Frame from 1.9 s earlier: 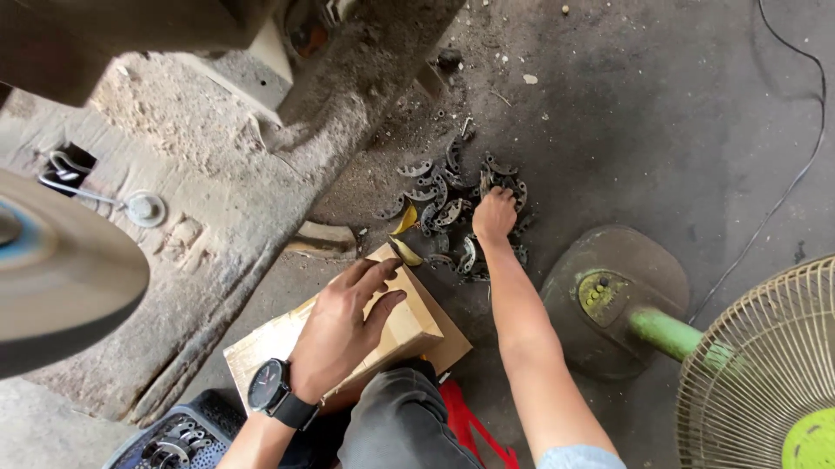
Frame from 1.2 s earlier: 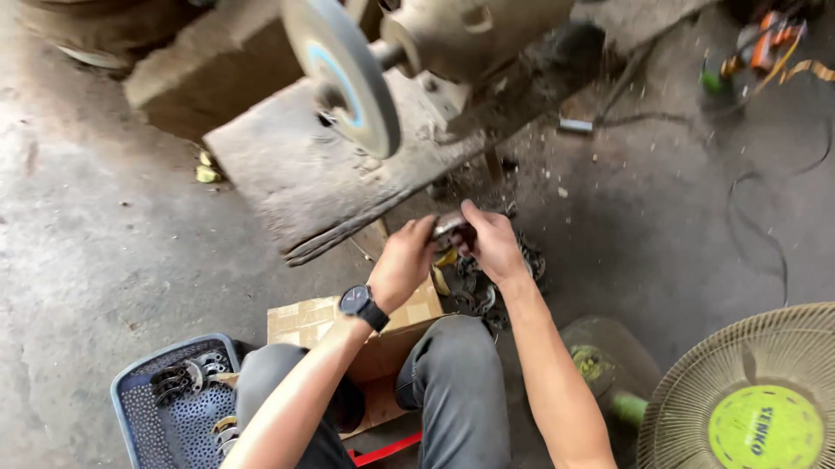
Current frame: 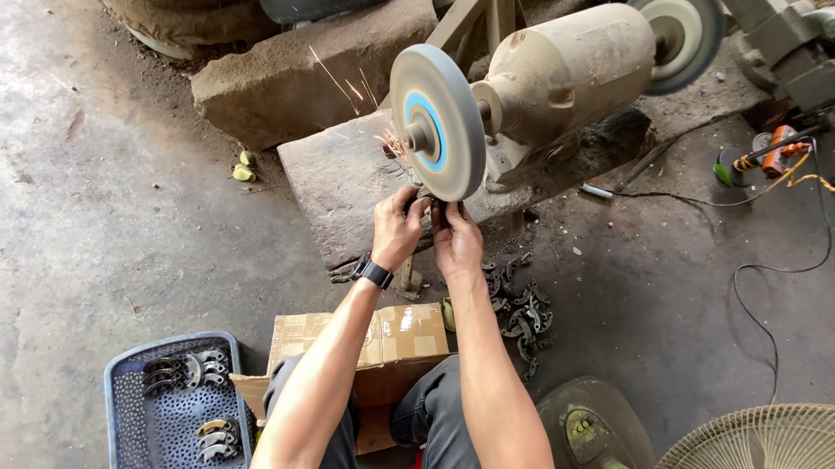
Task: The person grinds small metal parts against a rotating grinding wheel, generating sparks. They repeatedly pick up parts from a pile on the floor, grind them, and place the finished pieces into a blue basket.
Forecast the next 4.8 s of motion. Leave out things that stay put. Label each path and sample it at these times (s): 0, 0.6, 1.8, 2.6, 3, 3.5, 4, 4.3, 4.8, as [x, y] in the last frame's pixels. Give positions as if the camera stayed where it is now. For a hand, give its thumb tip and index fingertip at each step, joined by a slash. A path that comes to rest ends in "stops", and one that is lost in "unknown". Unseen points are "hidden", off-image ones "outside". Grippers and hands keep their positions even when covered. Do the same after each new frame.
left hand: [425, 200]/[420, 193] [426, 200]/[421, 192] [431, 209]/[425, 197] [424, 211]/[421, 205] [428, 205]/[424, 195] [416, 209]/[414, 200] [411, 217]/[406, 203] [414, 214]/[412, 203] [421, 213]/[419, 201]

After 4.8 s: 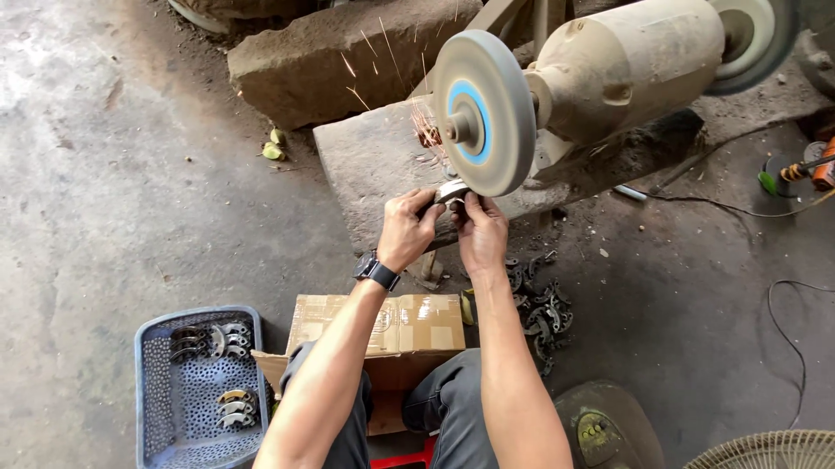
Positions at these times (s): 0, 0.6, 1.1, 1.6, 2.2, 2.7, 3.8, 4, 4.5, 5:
left hand: [440, 206]/[438, 194] [434, 208]/[431, 196] [426, 206]/[425, 192] [426, 210]/[420, 194] [422, 205]/[418, 188] [430, 203]/[427, 187] [427, 206]/[423, 192] [427, 204]/[423, 190] [430, 203]/[427, 189] [422, 207]/[420, 192]
right hand: [471, 194]/[467, 184] [460, 187]/[455, 182] [455, 182]/[452, 175] [455, 193]/[451, 186] [450, 191]/[446, 184] [460, 192]/[456, 183] [455, 187]/[451, 181] [459, 187]/[456, 182] [463, 189]/[461, 180] [454, 193]/[450, 186]

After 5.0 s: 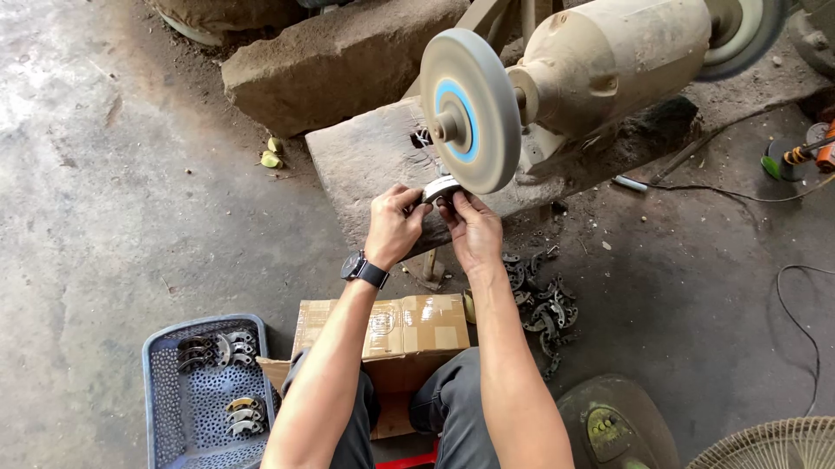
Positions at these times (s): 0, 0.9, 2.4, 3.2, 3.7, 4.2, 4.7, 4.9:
small curved metal brake shoe: [441, 189] [438, 187] [458, 195] [470, 195] [444, 193] [437, 188] stops
left hand: [426, 208]/[424, 192] [423, 205]/[420, 190] [450, 219]/[447, 208] [453, 213]/[452, 197] [425, 212]/[425, 200] [424, 208]/[421, 195] stops
right hand: [459, 194]/[454, 186] [456, 191]/[452, 185] [479, 194]/[475, 188] [489, 195]/[487, 186] [462, 199]/[457, 191] [455, 194]/[450, 190] [453, 192]/[446, 188] [459, 195]/[454, 189]

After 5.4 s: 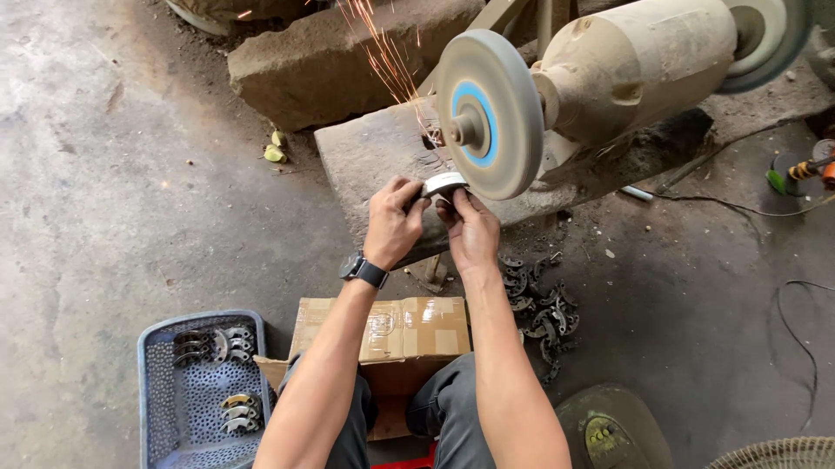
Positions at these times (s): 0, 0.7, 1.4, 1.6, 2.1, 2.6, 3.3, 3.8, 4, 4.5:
small curved metal brake shoe: [444, 184] [467, 195] [461, 189] [454, 193] [483, 195] [480, 195] [484, 199] [466, 196] [460, 195] [475, 194]
left hand: [425, 201]/[423, 187] [459, 213]/[457, 198] [441, 208]/[437, 191] [436, 207]/[432, 190] [479, 203]/[470, 200] [477, 206]/[472, 200] [464, 196]/[466, 200] [457, 208]/[456, 216] [451, 214]/[455, 217] [451, 205]/[456, 188]
right hand: [463, 192]/[458, 186] [489, 193]/[484, 187] [479, 191]/[471, 182] [474, 198]/[466, 187] [515, 190]/[511, 177] [512, 189]/[508, 179] [497, 204]/[490, 200] [490, 198]/[485, 192] [478, 193]/[470, 191] [490, 201]/[485, 192]

